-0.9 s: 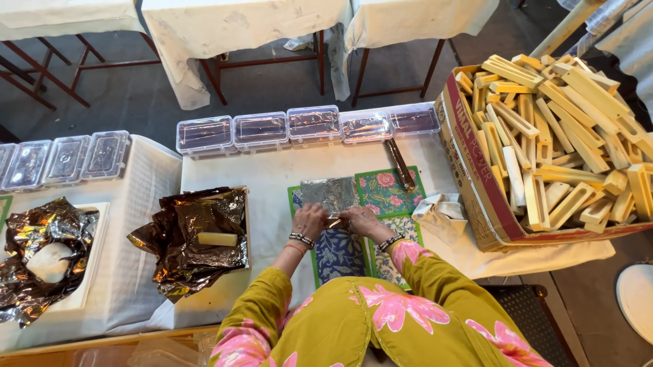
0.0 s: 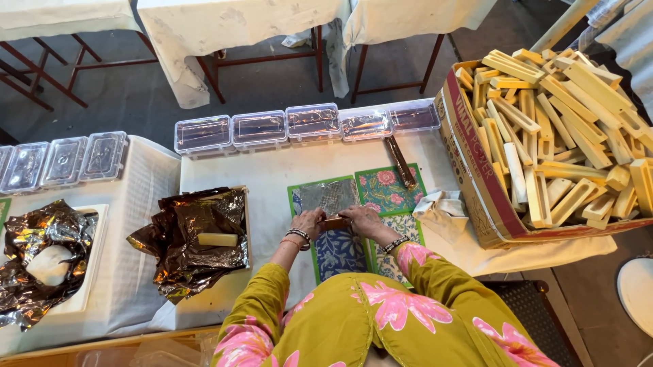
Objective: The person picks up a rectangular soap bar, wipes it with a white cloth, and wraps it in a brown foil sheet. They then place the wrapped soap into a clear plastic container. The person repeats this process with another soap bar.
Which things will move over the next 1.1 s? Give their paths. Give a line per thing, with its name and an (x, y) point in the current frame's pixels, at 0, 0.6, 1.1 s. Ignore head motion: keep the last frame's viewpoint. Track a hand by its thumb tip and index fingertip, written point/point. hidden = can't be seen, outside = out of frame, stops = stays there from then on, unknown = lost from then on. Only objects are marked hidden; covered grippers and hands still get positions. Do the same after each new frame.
left hand: (321, 224)/(324, 216) (321, 217)/(322, 215) (339, 256)/(340, 243)

